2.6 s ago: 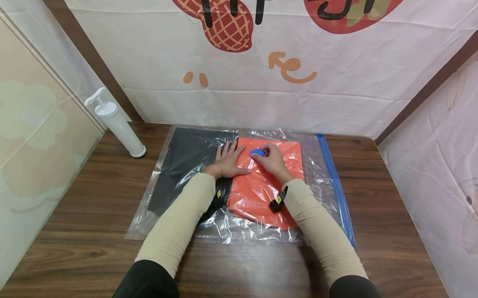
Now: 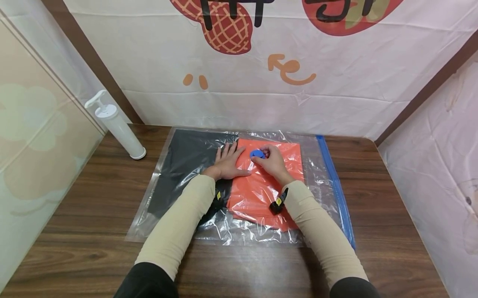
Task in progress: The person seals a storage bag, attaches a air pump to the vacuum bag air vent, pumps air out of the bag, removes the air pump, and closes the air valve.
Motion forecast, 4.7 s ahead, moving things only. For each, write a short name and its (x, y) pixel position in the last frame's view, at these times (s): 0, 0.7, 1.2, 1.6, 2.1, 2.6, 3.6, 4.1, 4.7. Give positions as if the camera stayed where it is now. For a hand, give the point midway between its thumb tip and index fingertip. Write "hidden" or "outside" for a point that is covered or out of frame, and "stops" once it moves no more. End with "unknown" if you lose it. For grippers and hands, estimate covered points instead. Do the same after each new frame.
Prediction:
round blue valve cap: (258, 153) (258, 153) (263, 147) (290, 139) (345, 147) (357, 159) (359, 164) stops
right hand: (246, 154) (247, 153) (251, 148) (278, 140) (332, 148) (346, 160) (350, 162) (311, 152) (269, 169)

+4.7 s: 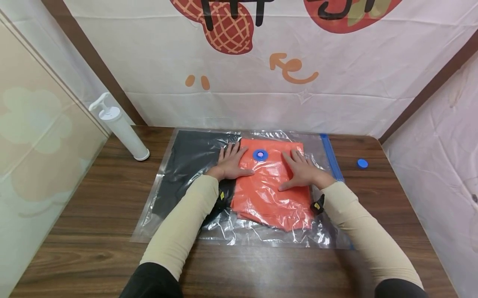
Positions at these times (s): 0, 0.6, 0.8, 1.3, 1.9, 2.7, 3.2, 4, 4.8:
left hand: (241, 158) (241, 159) (241, 159) (238, 153) (223, 145) (150, 133) (76, 134) (116, 123) (122, 120)

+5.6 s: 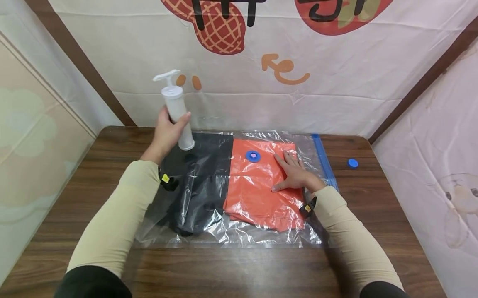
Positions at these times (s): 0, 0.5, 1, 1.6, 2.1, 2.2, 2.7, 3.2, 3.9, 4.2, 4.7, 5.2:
white hand air pump: (178, 114) (220, 114) (252, 123) (260, 129) stops
left hand: (175, 109) (217, 110) (248, 119) (257, 127) (257, 129) (257, 130) (258, 129) (251, 135) (248, 138) stops

